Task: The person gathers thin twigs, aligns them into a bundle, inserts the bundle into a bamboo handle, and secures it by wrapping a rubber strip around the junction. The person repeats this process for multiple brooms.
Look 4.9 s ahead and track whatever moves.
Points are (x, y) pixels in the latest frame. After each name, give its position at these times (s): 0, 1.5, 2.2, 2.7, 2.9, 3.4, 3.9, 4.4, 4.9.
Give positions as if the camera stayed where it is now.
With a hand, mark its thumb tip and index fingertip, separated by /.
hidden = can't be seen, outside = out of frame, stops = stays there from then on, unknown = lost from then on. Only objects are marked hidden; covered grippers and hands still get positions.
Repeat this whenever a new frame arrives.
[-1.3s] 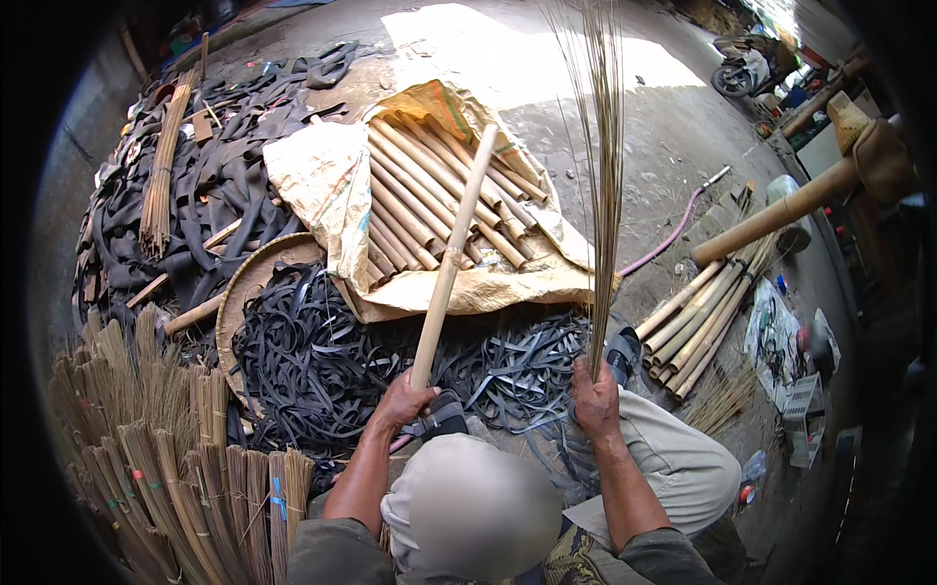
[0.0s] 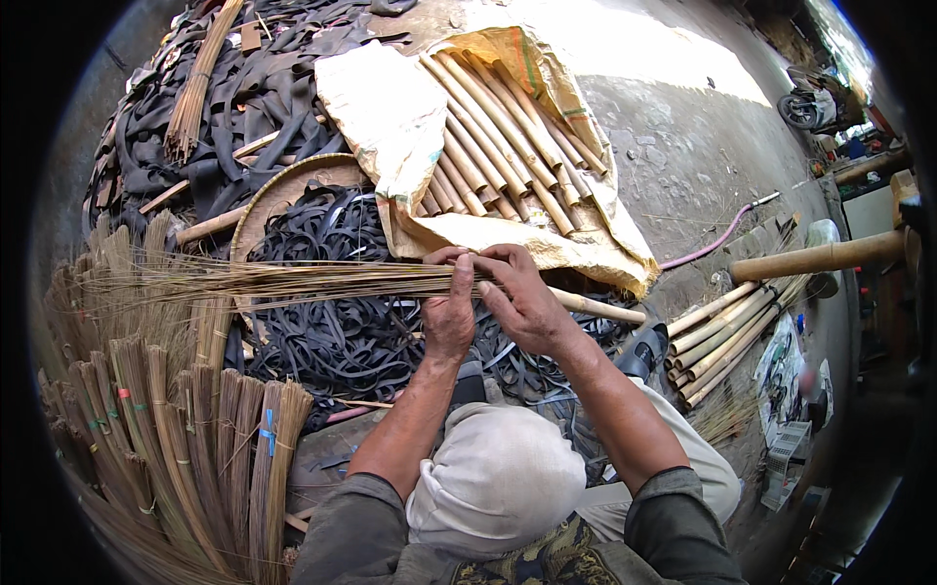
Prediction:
bamboo handle: (568, 300) (605, 340) (600, 347) stops
bundle of thin twigs: (307, 279) (518, 370) (489, 398) (512, 387) stops
left hand: (467, 264)/(464, 251) (514, 392)/(495, 389) (519, 405)/(509, 406) (519, 406)/(511, 399) (515, 405)/(507, 396) (515, 404)/(512, 389) (512, 402)/(507, 391) stops
right hand: (485, 285)/(482, 257) (538, 371)/(555, 349) (526, 360)/(516, 369) (520, 361)/(513, 372) (520, 363)/(513, 372) (532, 363)/(523, 372) (530, 379)/(531, 377) (551, 374)/(546, 371) (562, 379)/(527, 373)

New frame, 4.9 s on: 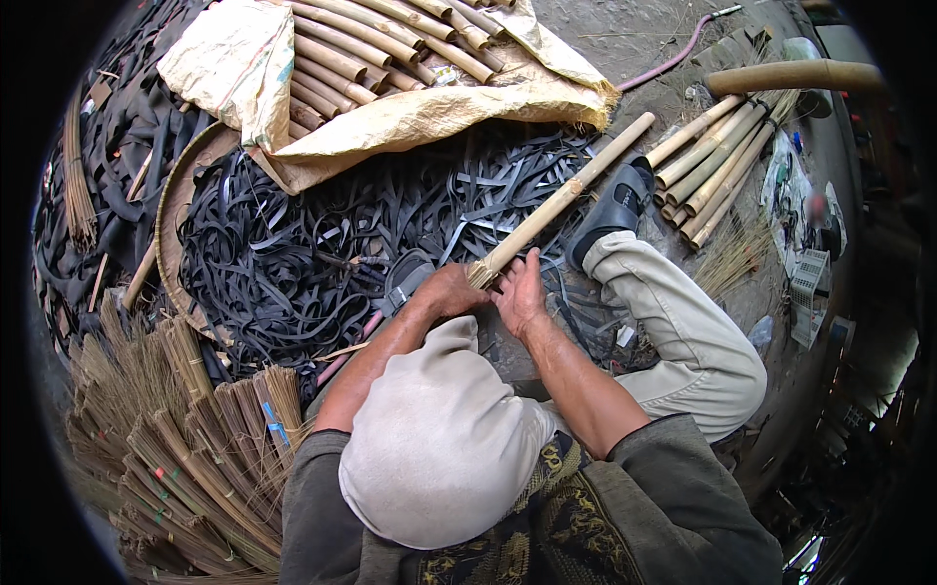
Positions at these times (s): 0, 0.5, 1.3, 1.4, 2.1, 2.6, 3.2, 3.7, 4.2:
bamboo handle: (562, 197) (562, 197) (552, 207) (553, 208) (545, 216) (548, 204) (549, 198) (554, 198) (562, 176)
bundle of thin twigs: (479, 275) (475, 277) (344, 398) (344, 400) (341, 407) (345, 388) (336, 375) (340, 379) (314, 403)
black rubber strip: hidden hidden hidden hidden (342, 282) (499, 148) (562, 244) (461, 255) (484, 298)
left hand: (485, 300)/(474, 288) (485, 302)/(473, 298) (483, 287)/(478, 271) (486, 287)/(481, 271) (487, 294)/(488, 283) (471, 291)/(470, 281) (453, 286)/(447, 277) (455, 280)/(440, 256) (464, 280)/(456, 276)
right hand: (533, 250)/(493, 253) (506, 258)/(472, 259) (397, 238)/(397, 229) (379, 247)/(381, 237) (343, 284)/(350, 279) (642, 153)/(607, 152) (589, 258)/(567, 249) (454, 260)/(464, 244) (505, 323)/(505, 336)

